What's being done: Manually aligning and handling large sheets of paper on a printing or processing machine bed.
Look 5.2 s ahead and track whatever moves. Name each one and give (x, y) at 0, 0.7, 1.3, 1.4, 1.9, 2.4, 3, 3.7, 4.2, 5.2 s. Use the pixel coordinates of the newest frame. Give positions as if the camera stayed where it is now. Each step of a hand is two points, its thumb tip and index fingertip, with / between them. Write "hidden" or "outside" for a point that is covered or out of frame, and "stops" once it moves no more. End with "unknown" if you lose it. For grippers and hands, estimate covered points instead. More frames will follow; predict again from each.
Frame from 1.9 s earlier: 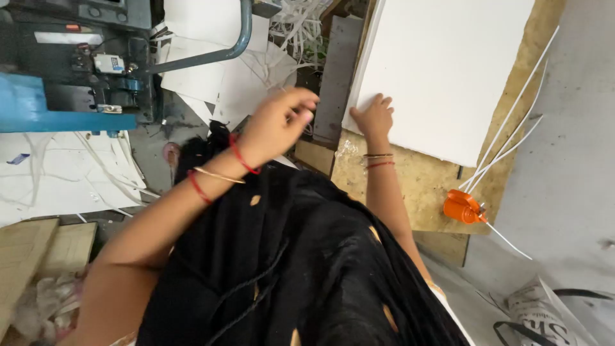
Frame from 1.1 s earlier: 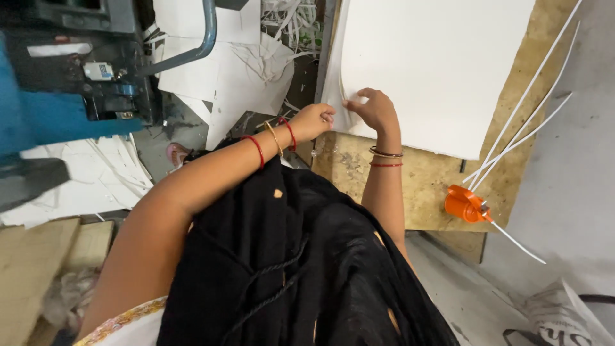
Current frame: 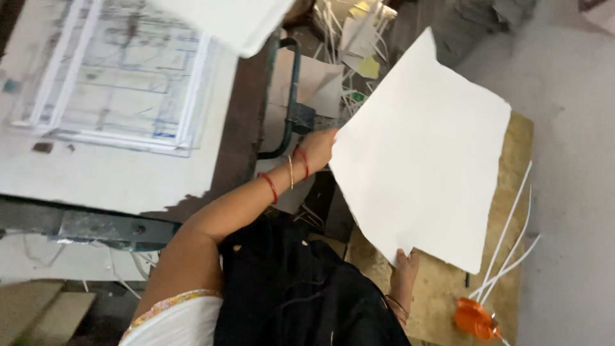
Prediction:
large white paper sheet: (408, 154) (152, 28) (148, 44) (139, 51) stops
large white paper sheet: hidden (427, 154) (427, 154) (427, 154) (427, 154) (432, 180) (441, 186) (411, 159) (327, 54) (115, 44)
left hand: (334, 140)/(335, 137) (73, 87)/(63, 87) (61, 121)/(44, 116) (42, 122)/(3, 109) (118, 128)/(96, 100) (316, 196)/(321, 182) (358, 220)/(359, 214) (314, 181)/(316, 181) (221, 46)/(227, 37) (69, 121)/(60, 120)
right hand: (400, 249)/(403, 244) (243, 120)/(251, 104) (310, 160)/(311, 154) (334, 166)/(334, 160) (372, 197)/(389, 197) (374, 206)/(380, 205) (372, 207)/(377, 213) (411, 257)/(413, 266) (372, 189)/(376, 179) (229, 137)/(245, 116)

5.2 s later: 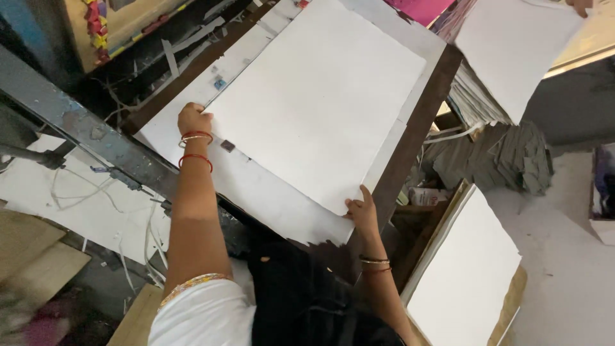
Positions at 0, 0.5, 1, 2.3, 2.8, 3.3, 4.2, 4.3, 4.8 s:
large white paper sheet: (466, 279) (466, 279) (463, 276) (454, 282) (440, 278) (473, 284) (322, 97) (321, 98) (583, 202)
left hand: (210, 115)/(202, 111) (166, 102)/(142, 82) (268, 198)/(246, 176) (404, 291)/(393, 288) (369, 250)/(370, 249) (444, 235)/(443, 230) (216, 110)/(207, 103) (212, 112)/(205, 106) unknown
right hand: (347, 200)/(361, 187) (427, 277)/(425, 272) (395, 280)/(407, 286) (410, 287)/(402, 289) outside unknown

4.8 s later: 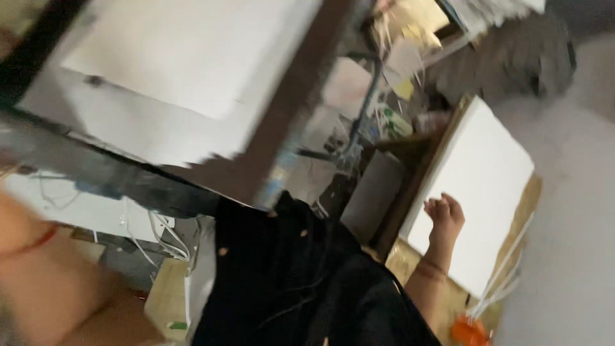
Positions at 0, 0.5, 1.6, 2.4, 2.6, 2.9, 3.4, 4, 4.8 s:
large white paper sheet: (476, 192) (468, 204) (467, 225) (447, 201) (466, 181) (409, 65) (263, 37) (245, 5) (245, 5)
right hand: (444, 200)/(442, 194) (395, 215)/(413, 214) (403, 224)/(405, 225) (418, 282)/(415, 282) (426, 258)/(427, 257) (428, 180)/(430, 168) (317, 138)/(331, 118) (416, 189)/(415, 184) (386, 223)/(401, 225)

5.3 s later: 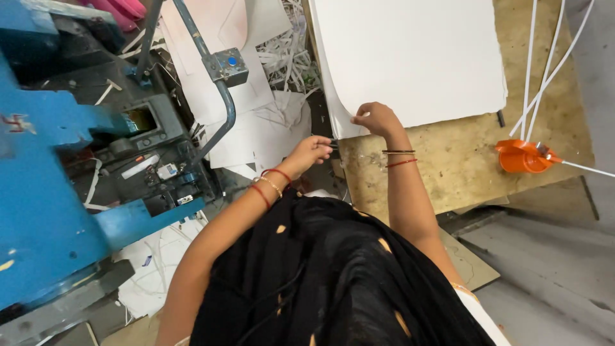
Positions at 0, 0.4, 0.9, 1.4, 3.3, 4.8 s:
large white paper sheet: (408, 53) (405, 28) (367, 36) (185, 24) hidden outside
large white paper sheet: hidden hidden hidden outside outside (379, 11)
left hand: (329, 149)/(330, 142) (349, 119)/(354, 118) (285, 133)/(288, 128) (67, 82)/(60, 63) outside (321, 118)/(324, 112)
right hand: (351, 121)/(361, 122) (355, 119)/(359, 119) (435, 135)/(441, 133) (327, 106)/(326, 86) unknown

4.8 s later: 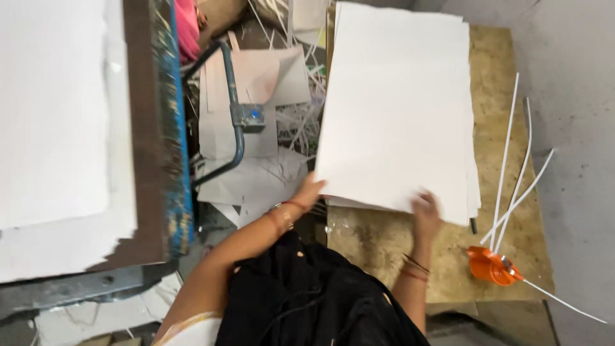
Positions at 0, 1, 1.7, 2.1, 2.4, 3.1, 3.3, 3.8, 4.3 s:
large white paper sheet: (394, 111) (30, 36) (56, 103) (51, 113) stops
large white paper sheet: hidden (401, 95) (401, 95) (401, 95) (404, 104) (402, 130) (400, 129) (398, 122) (372, 112)
left hand: (325, 179)/(329, 174) outside (32, 198)/(22, 199) unknown
right hand: (413, 199)/(418, 192) (227, 106)/(231, 98) (209, 154)/(213, 145) (343, 165)/(343, 164) (347, 179)/(365, 175) (339, 176)/(351, 175) (342, 177)/(353, 179) (340, 188)/(348, 184) (405, 216)/(411, 213)

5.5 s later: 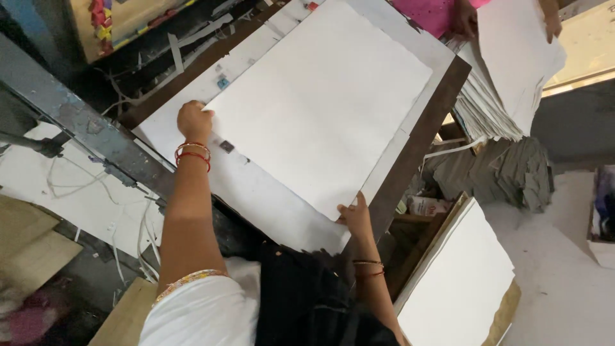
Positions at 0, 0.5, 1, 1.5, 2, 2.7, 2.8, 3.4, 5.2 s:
large white paper sheet: (322, 108) (324, 106) hidden hidden hidden (299, 121) (299, 121) (299, 121) hidden
large white paper sheet: (459, 284) (459, 284) (464, 296) (460, 314) (471, 315) (451, 282) (450, 280) (434, 143) hidden
left hand: (214, 112)/(205, 108) (205, 105)/(187, 87) unknown
right hand: (341, 204)/(357, 190) (400, 253)/(401, 244) (389, 298)/(401, 302) (392, 305)/(399, 306) (402, 310)/(403, 309) outside outside (416, 237)/(420, 232) (392, 286)/(405, 292)

